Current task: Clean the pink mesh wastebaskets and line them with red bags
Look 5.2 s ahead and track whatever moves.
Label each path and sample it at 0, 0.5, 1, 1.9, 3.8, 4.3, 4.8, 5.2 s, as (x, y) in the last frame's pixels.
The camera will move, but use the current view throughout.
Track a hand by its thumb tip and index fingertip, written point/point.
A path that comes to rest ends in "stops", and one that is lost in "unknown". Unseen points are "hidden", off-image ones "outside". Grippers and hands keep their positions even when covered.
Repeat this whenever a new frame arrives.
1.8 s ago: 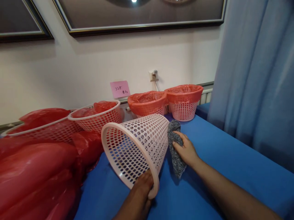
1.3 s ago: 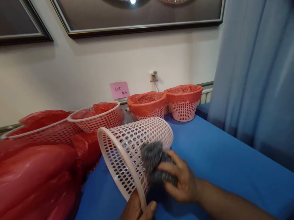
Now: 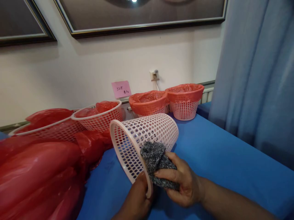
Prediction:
pink mesh wastebasket without liner: (143, 145) (143, 145) (144, 144) (145, 143) (129, 154) (135, 145) (136, 140) (135, 140)
gray speckled cleaning cloth: (158, 163) (178, 145) (174, 150) (181, 142) (177, 149) (175, 146) (177, 160) (181, 166)
left hand: (159, 186)/(163, 170) (155, 187)/(161, 167) (150, 181)/(153, 167) (152, 181)/(156, 166) (97, 142)/(96, 137) (134, 134)/(136, 123) (146, 131)/(146, 124) (145, 130)/(146, 125)
right hand: (169, 191)/(155, 179) (177, 141)/(176, 130) (174, 148)/(170, 137) (179, 136)/(183, 125) (175, 140)/(172, 132) (176, 137)/(174, 130) (172, 149)/(169, 144) (174, 156)/(171, 152)

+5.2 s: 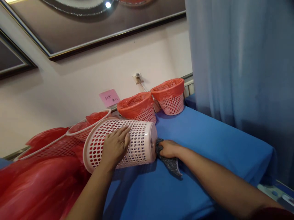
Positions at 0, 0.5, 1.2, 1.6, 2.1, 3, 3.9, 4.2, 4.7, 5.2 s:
gray speckled cleaning cloth: (168, 158) (171, 160) (162, 140) (164, 143) (168, 154) (166, 157) (163, 149) (160, 143) (161, 154) (160, 162)
right hand: (161, 151)/(159, 148) (163, 156)/(161, 155) (159, 137)/(157, 128) (160, 138)/(158, 131) (162, 148)/(160, 141) (161, 149)/(158, 142) (158, 141)/(156, 134) (157, 139)/(153, 131) (156, 149)/(153, 140) (155, 150)/(154, 141)

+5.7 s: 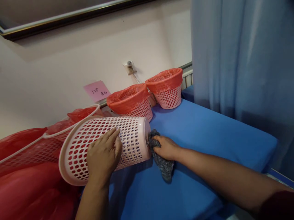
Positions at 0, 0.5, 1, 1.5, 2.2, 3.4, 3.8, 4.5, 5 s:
gray speckled cleaning cloth: (161, 156) (162, 149) (161, 145) (160, 139) (161, 151) (159, 145) (156, 136) (156, 137) (160, 155)
right hand: (156, 149)/(152, 141) (156, 146)/(151, 137) (155, 139)/(151, 131) (155, 135)/(151, 126) (155, 148)/(152, 138) (154, 142)/(150, 133) (153, 135)/(148, 125) (152, 136)/(149, 125) (154, 150)/(150, 140)

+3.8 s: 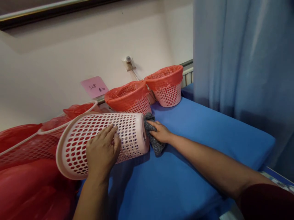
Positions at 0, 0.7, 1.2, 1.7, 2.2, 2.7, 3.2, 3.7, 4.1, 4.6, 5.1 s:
pink mesh wastebasket without liner: (103, 142) (103, 142) (103, 143) (103, 142) (105, 140) (103, 143) (109, 142) (84, 152) (113, 149) (115, 146) (121, 138)
gray speckled cleaning cloth: (155, 134) (155, 135) (159, 153) (153, 131) (159, 128) (168, 157) (174, 147) (170, 130) (153, 156) (145, 165) (148, 153)
left hand: (116, 135)/(117, 127) (117, 135)/(117, 128) (116, 135)/(117, 128) (116, 136)/(117, 129) (117, 137)/(119, 129) (114, 141)/(114, 132) (81, 154)/(81, 153) (113, 186)/(123, 179) (163, 190)/(166, 184) (144, 174)/(145, 168) (139, 173)/(142, 171)
right hand: (151, 133)/(147, 123) (151, 134)/(148, 123) (152, 148)/(149, 139) (150, 132)/(144, 123) (155, 129)/(151, 120) (158, 157)/(149, 153) (165, 146)/(157, 144) (165, 127)/(162, 115) (157, 159)/(144, 152) (154, 172)/(141, 165) (157, 160)/(145, 155)

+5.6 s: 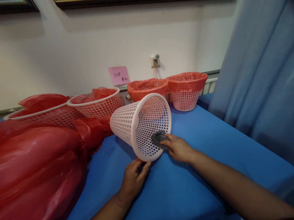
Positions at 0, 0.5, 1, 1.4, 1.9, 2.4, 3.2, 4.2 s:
gray speckled cleaning cloth: (162, 141) (167, 134) (170, 130) (168, 132) (161, 144) (162, 152) (171, 132) (161, 150)
left hand: (149, 163)/(151, 161) (147, 160)/(148, 162) (145, 160)/(146, 163) (146, 161)/(148, 164) (148, 162)/(150, 165) (150, 164)/(153, 165) (144, 161)/(145, 166) (153, 165)/(155, 166)
right hand: (170, 149)/(160, 142) (174, 145)/(164, 137) (175, 140)/(167, 133) (174, 144)/(164, 137) (171, 148)/(160, 142) (168, 154)/(157, 148) (175, 139)/(167, 131) (165, 161)/(155, 149)

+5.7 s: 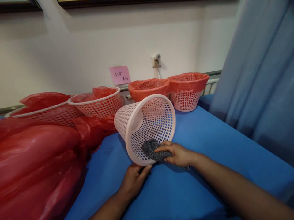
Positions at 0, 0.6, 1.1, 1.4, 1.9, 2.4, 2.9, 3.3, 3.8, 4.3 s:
gray speckled cleaning cloth: (158, 152) (167, 154) (168, 159) (174, 125) (177, 123) (171, 144) (170, 127) (172, 159) (170, 160) (171, 138)
left hand: (151, 166)/(151, 174) (147, 163)/(147, 171) (152, 166)/(152, 173) (150, 165)/(150, 173) (147, 164)/(148, 171) (152, 164)/(154, 165) (151, 164)/(152, 171) (149, 163)/(150, 169) (153, 165)/(154, 170) (148, 164)/(148, 171)
right hand: (166, 159)/(155, 150) (169, 152)/(160, 144) (167, 160)/(158, 151) (178, 136)/(172, 128) (181, 134)/(176, 125) (171, 146)/(163, 138) (176, 138)/(168, 129) (170, 158)/(160, 151) (168, 162)/(158, 155) (174, 145)/(167, 138)

